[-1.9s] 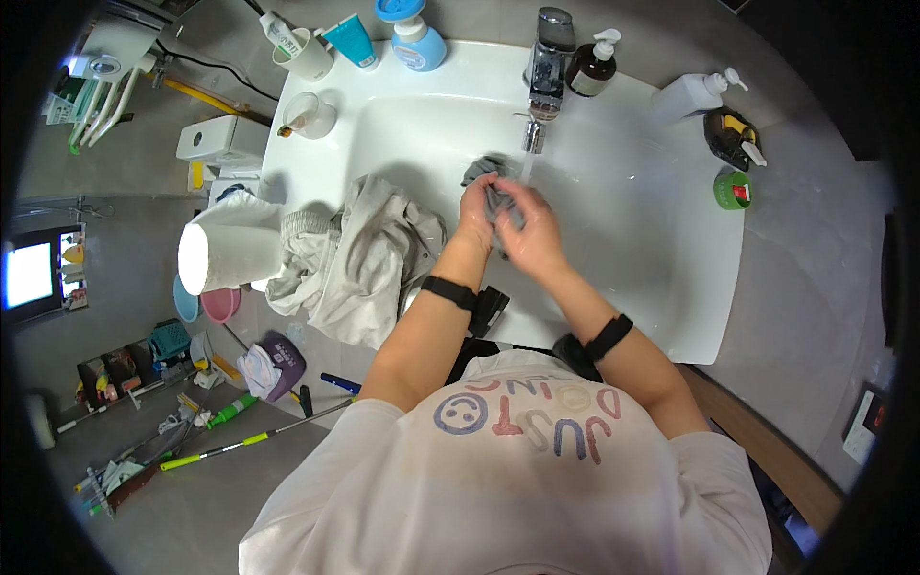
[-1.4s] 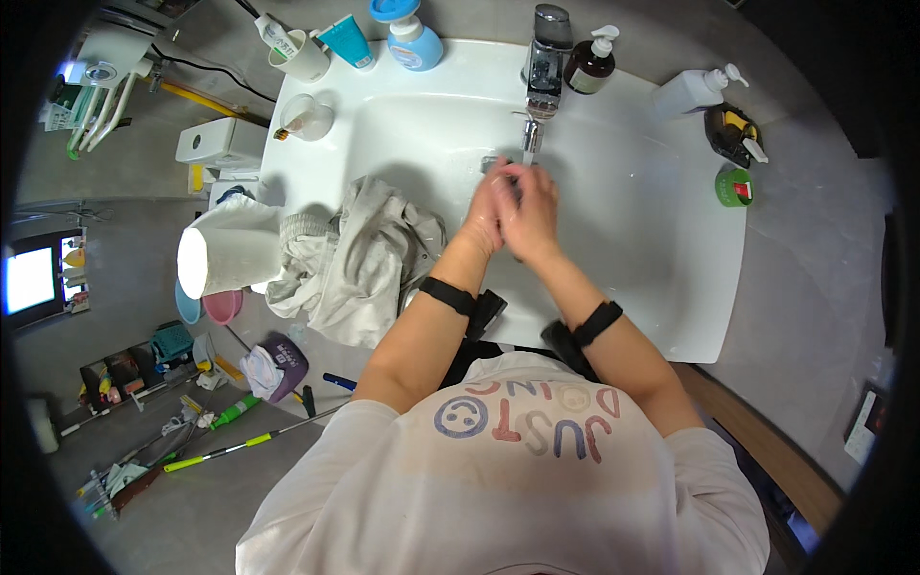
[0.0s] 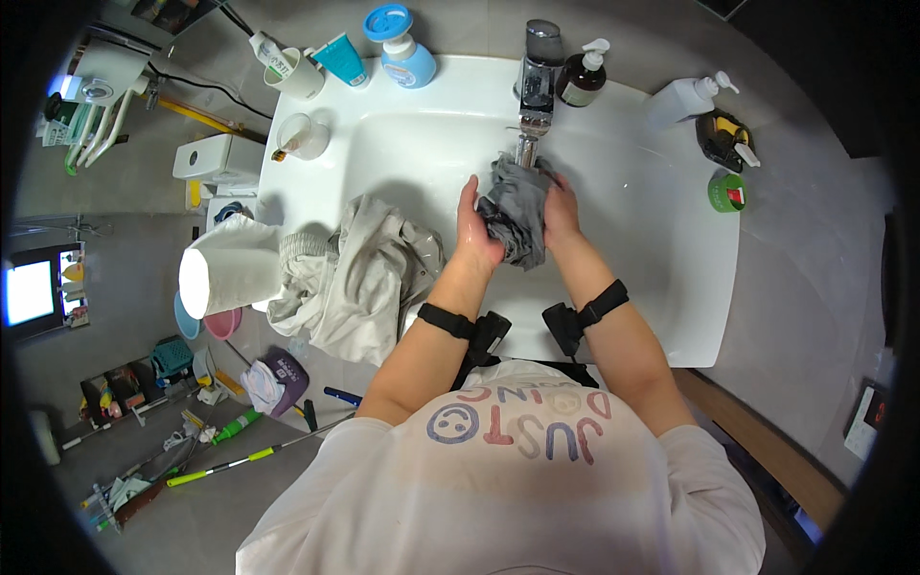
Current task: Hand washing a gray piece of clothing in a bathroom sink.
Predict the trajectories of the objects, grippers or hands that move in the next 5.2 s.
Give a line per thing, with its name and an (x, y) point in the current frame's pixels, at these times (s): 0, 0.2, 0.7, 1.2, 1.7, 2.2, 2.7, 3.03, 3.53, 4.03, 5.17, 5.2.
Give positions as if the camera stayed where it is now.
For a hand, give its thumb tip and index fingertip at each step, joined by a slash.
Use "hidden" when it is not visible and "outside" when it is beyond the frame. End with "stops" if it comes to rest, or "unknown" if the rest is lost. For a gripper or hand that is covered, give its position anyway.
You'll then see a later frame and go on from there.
dark gray underwear: (516, 210) (518, 201) (491, 217) (488, 213) (512, 218) (506, 216) (502, 205) (504, 214) (519, 224) (500, 211) (498, 198) (500, 219)
left hand: (476, 177)/(511, 186) (476, 180)/(516, 186) (481, 193)/(509, 191) (473, 186)/(502, 187) (493, 184)/(514, 186) (494, 186)/(513, 188) (459, 191)/(489, 193) (490, 189)/(511, 187) (490, 193)/(514, 194) (500, 199)/(518, 198) (482, 190)/(495, 185) (485, 190)/(499, 187)
right hand: (535, 172)/(526, 172) (510, 199)/(522, 186) (498, 202)/(504, 186) (483, 217)/(490, 201) (504, 187)/(508, 179) (502, 198)/(503, 191) (527, 157)/(521, 167) (500, 187)/(513, 187) (512, 169)/(509, 170) (504, 211)/(513, 206) (479, 195)/(489, 184) (488, 185)/(495, 177)

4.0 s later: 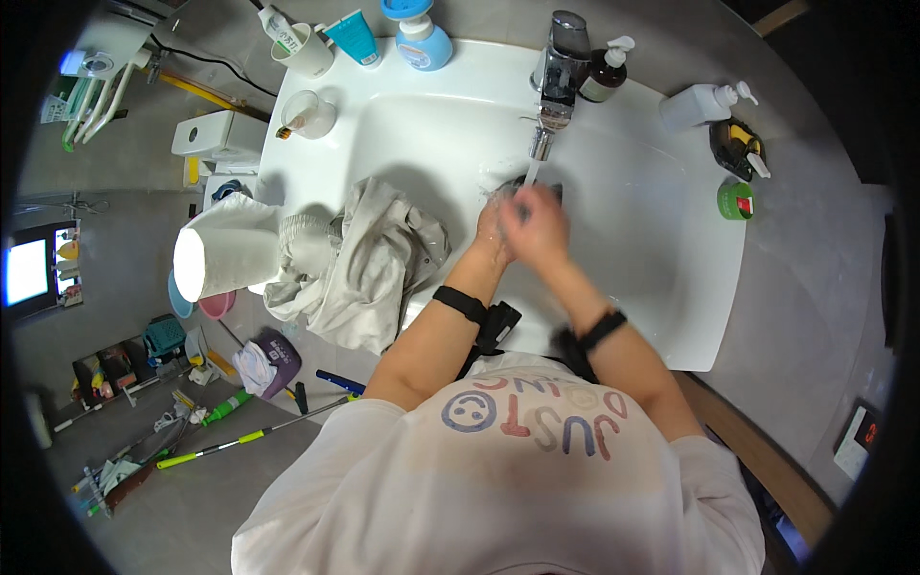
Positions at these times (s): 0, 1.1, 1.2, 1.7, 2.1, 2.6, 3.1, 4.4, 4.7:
dark gray underwear: (520, 200) (519, 187) (519, 208) (463, 161) (426, 171) (527, 187) (514, 190) (536, 178) (539, 221)
left hand: (520, 188)/(538, 189) (503, 177)/(516, 174) (507, 178)/(520, 177) (442, 133)/(467, 134) (411, 142)/(426, 144) (485, 163)/(499, 174) (507, 175)/(518, 172) (449, 136)/(474, 132) (549, 210)/(551, 198)
right hand: (525, 201)/(534, 196) (502, 182)/(512, 172) (512, 173)/(518, 166) (438, 156)/(444, 144) (415, 140)/(420, 145) (557, 167)/(555, 161) (523, 168)/(534, 165) (622, 180)/(599, 163) (548, 167)/(550, 160)

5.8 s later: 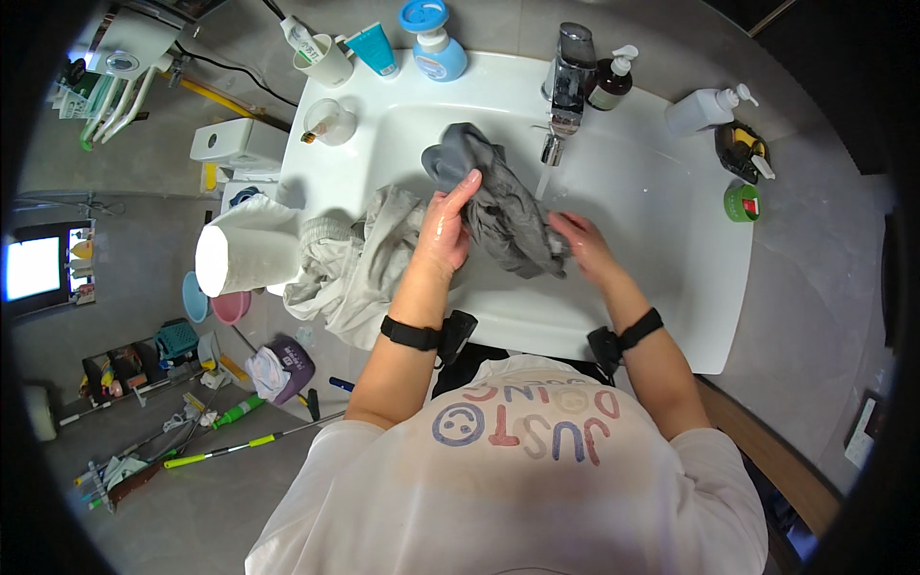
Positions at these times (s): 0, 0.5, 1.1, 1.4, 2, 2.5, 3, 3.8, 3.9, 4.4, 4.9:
dark gray underwear: (497, 201) (535, 211) (508, 187) (494, 238) (491, 240) (494, 233) (561, 219) (579, 221) (573, 215) (529, 234) (565, 241)
left hand: (471, 176)/(480, 168) (532, 184)/(544, 189) (396, 131)/(411, 106) (409, 151)/(426, 157) (406, 220)/(420, 242) (395, 227)/(425, 246) (385, 246)/(388, 233) (401, 211)/(407, 198) (400, 200)/(409, 184) (481, 180)/(503, 186) (426, 183)/(407, 165)
right hand: (552, 216)/(543, 216) (562, 218)/(567, 195) (607, 224)/(612, 216) (532, 274)/(527, 282) (545, 268)/(557, 273) (563, 241)/(562, 234) (728, 180)/(715, 171) (751, 175)/(745, 159) (738, 189)/(740, 157) (638, 235)/(634, 224) (731, 250)/(733, 236)

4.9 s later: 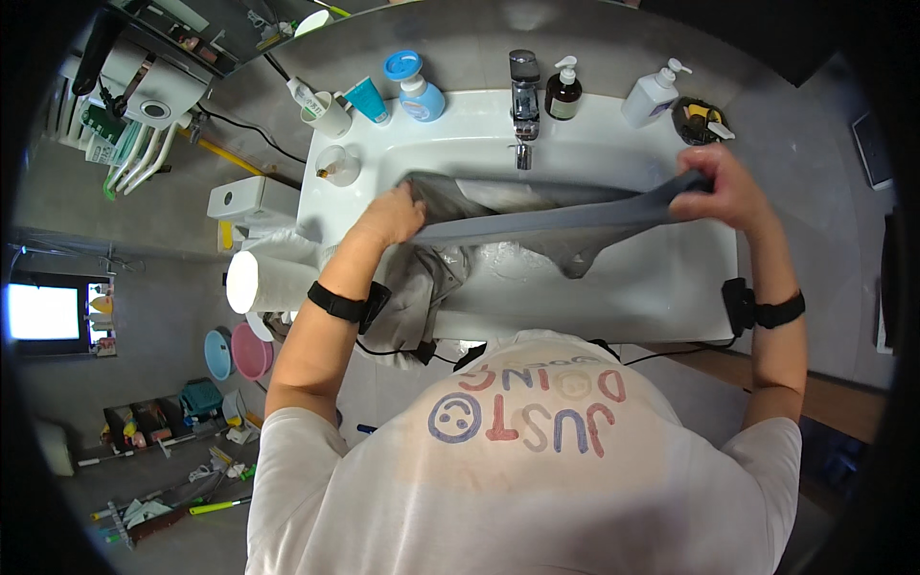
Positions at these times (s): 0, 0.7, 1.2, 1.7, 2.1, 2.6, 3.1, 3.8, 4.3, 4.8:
dark gray underwear: (543, 223) (539, 242) (531, 259) (532, 265) (570, 237) (571, 221) (537, 235) (496, 249) (510, 245) (531, 246)
left hand: (424, 203)/(407, 192) (469, 251)/(440, 255) (442, 287)/(437, 263) (441, 304)/(444, 291) (447, 297)/(453, 277) (436, 224)/(428, 210) (484, 215)/(463, 189) (483, 219)/(481, 236) (492, 227)/(518, 226) (489, 234)/(472, 232)
right hand: (681, 186)/(682, 175) (665, 250)/(670, 244) (653, 276)/(654, 258) (647, 300)/(643, 288) (678, 225)/(683, 183) (700, 189)/(703, 167) (604, 226)/(609, 193) (520, 243)/(502, 223) (509, 242)/(511, 225) (538, 262)/(523, 231)

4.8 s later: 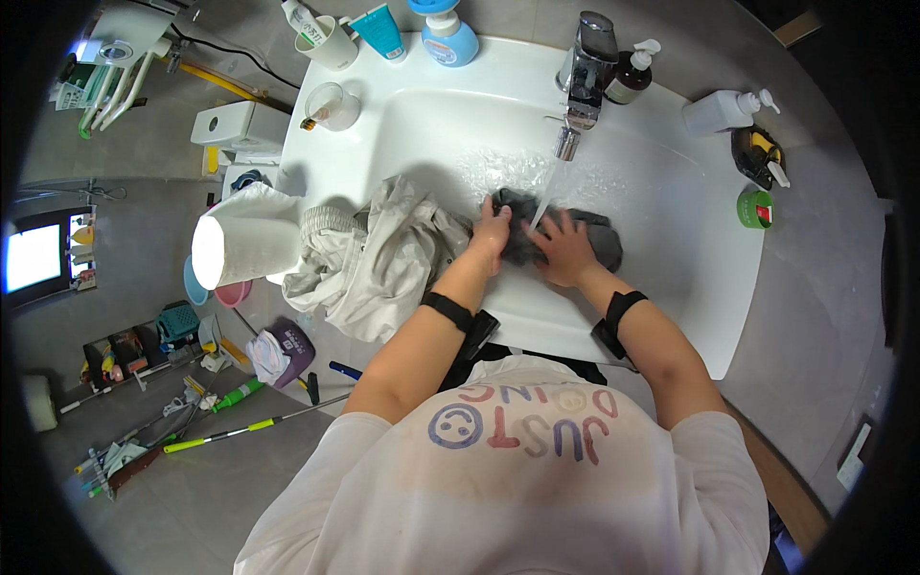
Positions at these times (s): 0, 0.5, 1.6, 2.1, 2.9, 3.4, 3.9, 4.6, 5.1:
dark gray underwear: (546, 230) (518, 223) (507, 226) (533, 237) (513, 222) (543, 235) (528, 222) stops
left hand: (503, 207)/(483, 198) (491, 184)/(526, 185) (479, 184)/(514, 193) (511, 203)/(528, 206) (484, 179)/(519, 190) (504, 201)/(510, 205) (510, 180)/(510, 190) (499, 200)/(512, 210) (550, 266)/(555, 260)
right hand: (550, 250)/(540, 211) (510, 277)/(497, 250) (515, 264)/(496, 240) (543, 191)/(545, 192) (512, 273)/(496, 249) (550, 197)/(552, 201) (534, 222)/(524, 198) (544, 189)/(558, 181) (549, 205)/(554, 190)

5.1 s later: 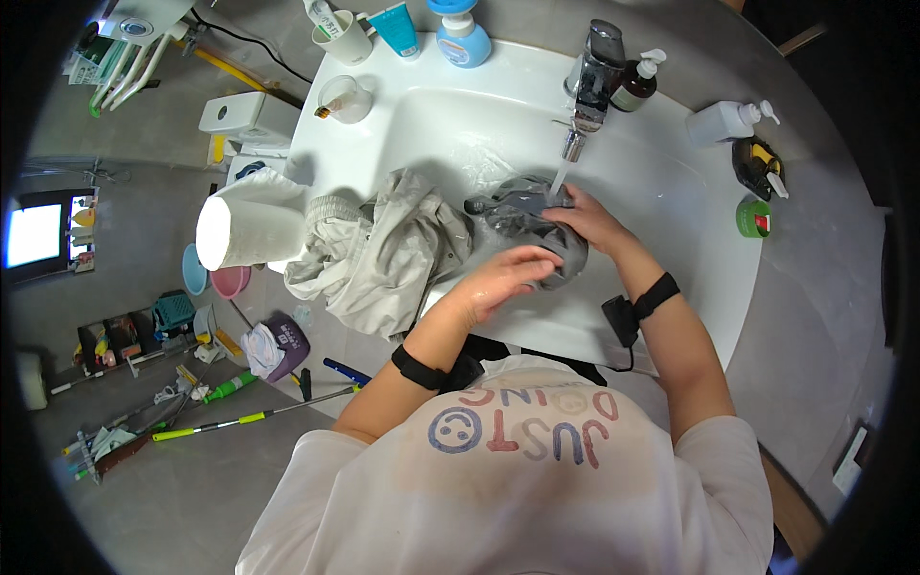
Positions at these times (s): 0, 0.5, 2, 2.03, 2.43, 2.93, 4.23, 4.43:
dark gray underwear: (532, 226) (511, 218) (515, 225) (517, 222) (538, 239) (520, 228) (503, 214) (514, 229)
left hand: (549, 264)/(554, 258) (500, 182)/(503, 192) (506, 184)/(532, 194) (506, 185)/(531, 195) (510, 196)/(515, 202) (494, 184)/(508, 195) (493, 195)/(529, 211) (497, 196)/(525, 199)
right hand: (550, 206)/(555, 191) (532, 222)/(520, 200) (500, 258)/(500, 233) (502, 245)/(505, 223) (550, 194)/(558, 196) (533, 227)/(516, 207) (523, 235)/(526, 210) (508, 284)/(511, 253)

